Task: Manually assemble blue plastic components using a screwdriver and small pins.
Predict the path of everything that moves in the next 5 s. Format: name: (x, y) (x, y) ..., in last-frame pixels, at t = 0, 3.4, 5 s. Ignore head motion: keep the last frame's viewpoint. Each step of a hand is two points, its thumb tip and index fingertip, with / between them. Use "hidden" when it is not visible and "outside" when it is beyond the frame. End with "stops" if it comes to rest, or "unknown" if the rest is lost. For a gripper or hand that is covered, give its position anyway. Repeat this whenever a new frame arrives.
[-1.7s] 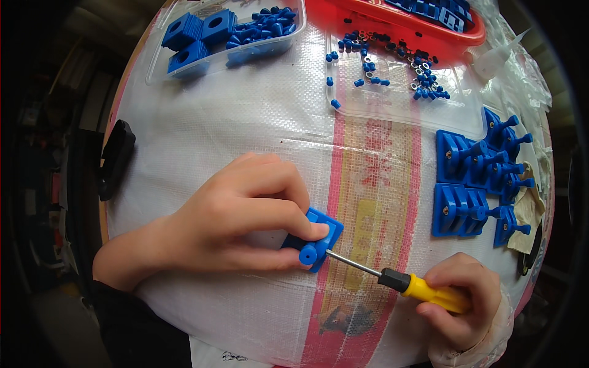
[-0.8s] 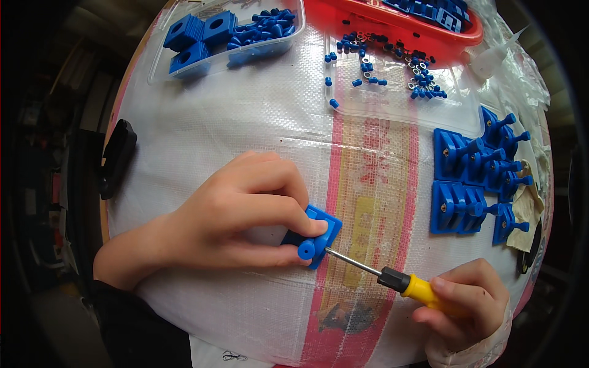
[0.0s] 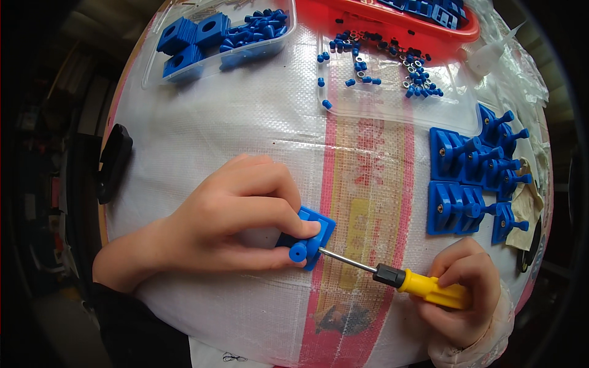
right hand: (409, 306)/(446, 284) (398, 306)/(431, 282) (418, 308)/(441, 268)

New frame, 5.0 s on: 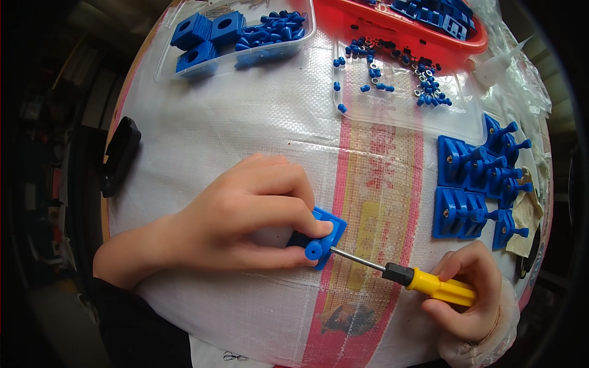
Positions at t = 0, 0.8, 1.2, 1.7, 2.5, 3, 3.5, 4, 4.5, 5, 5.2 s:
yellow-handled screwdriver: (405, 276) (405, 276) (406, 281) (406, 270) (423, 261) (527, 225) (491, 206) (463, 264) (414, 292) (429, 251) (433, 262)
blue plastic bracket with lever: (318, 237) (318, 237) (322, 240) (319, 237) (400, 212) stops
blue plastic bracket with lever: (476, 215) (476, 215) (476, 215) (476, 215) (476, 215) (476, 215) (476, 215) (432, 285) (380, 307) (373, 301) (373, 292)
left hand: (307, 266)/(315, 236) (307, 266)/(315, 237) (306, 268)/(320, 238) (305, 268)/(319, 237) (276, 203)/(272, 196) (298, 261)/(299, 251) (298, 266)/(354, 227) (298, 271)/(354, 244) (302, 299)/(337, 330) (298, 313)/(338, 324) (299, 309)/(336, 326)
right hand: (423, 312)/(447, 274) (415, 307)/(439, 274) (421, 311)/(437, 277) (420, 293)/(437, 266) (433, 291)/(442, 260) (488, 289)/(510, 236) (492, 234)/(514, 224) (452, 295)/(486, 268) (413, 327)/(432, 290) (421, 299)/(439, 265) (426, 311)/(437, 275)

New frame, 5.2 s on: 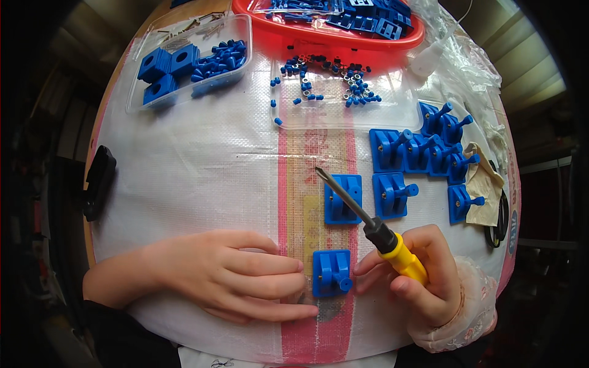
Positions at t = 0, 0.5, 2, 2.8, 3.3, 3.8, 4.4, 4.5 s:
yellow-handled screwdriver: (384, 239) (378, 253) (361, 244) (359, 247) (355, 260) (354, 267) (351, 269) (361, 271)
blue plastic bracket with lever: (331, 273) (300, 245) (279, 215) (276, 217) (272, 226) (272, 233) (269, 235) (280, 234)
left hand: (270, 299)/(305, 311) (273, 266)/(273, 258) (259, 233)/(278, 190) (267, 238)/(280, 209) (268, 249)/(271, 224) (268, 259)/(271, 236) (269, 261)/(273, 239) (271, 261)/(275, 238)
right hand: (386, 285)/(391, 251) (384, 285)/(397, 249) (388, 268)/(395, 249) (384, 271)/(393, 250) (386, 285)/(382, 270) (366, 290)/(380, 270) (370, 293)/(381, 273) (375, 292)/(384, 275)

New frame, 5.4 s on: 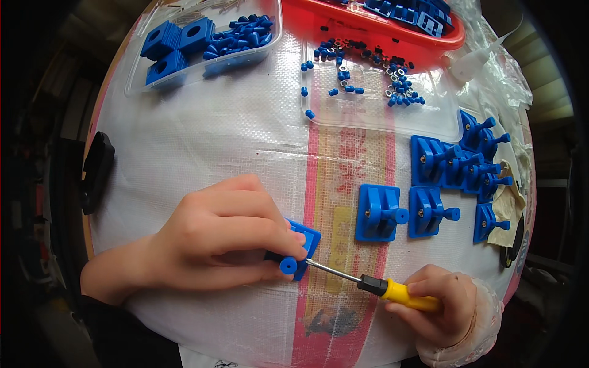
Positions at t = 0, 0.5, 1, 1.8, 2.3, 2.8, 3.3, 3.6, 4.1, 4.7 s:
right hand: (386, 314)/(406, 290) (389, 312)/(402, 299) (379, 314)/(402, 293) (391, 303)/(406, 285) (385, 301)/(407, 285) (388, 301)/(407, 282) (388, 300)/(409, 283) (390, 302)/(410, 284) (388, 302)/(410, 281) (396, 300)/(415, 281)

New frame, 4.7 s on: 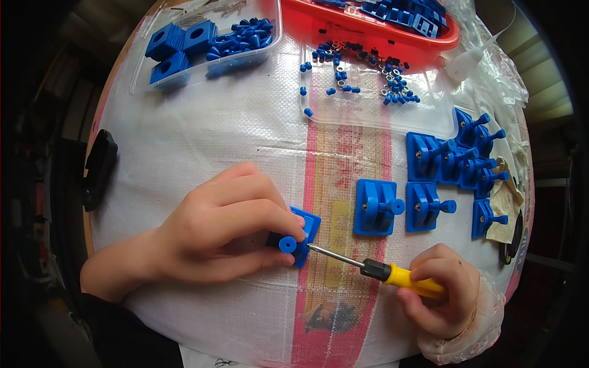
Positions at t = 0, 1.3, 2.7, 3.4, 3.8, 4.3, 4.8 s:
yellow-handled screwdriver: (382, 271) (377, 277) (374, 280) stops
blue plastic bracket with lever: (294, 236) (294, 243) (293, 244) (292, 245) stops
left hand: (285, 263)/(293, 237) (285, 271)/(295, 247) (285, 271)/(296, 248) (268, 253)/(293, 244) (271, 259)/(291, 241) (272, 265)/(284, 246) (273, 265)/(284, 248)
right hand: (394, 295)/(412, 275) (389, 297)/(401, 281) (387, 304)/(398, 284) stops

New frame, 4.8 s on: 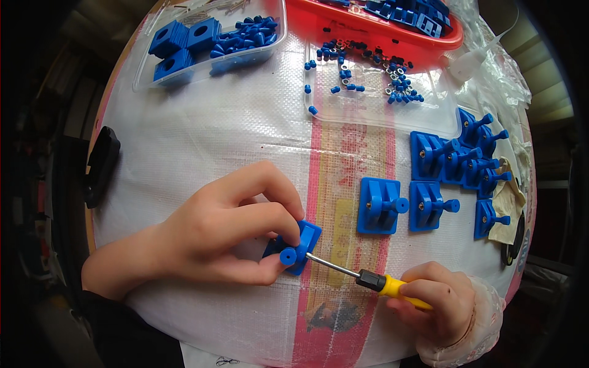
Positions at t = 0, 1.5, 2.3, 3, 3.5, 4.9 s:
left hand: (276, 264)/(288, 247) (289, 277)/(293, 244) (291, 276)/(291, 246) (289, 276)/(295, 243) (284, 263)/(300, 243) (267, 255)/(292, 244)

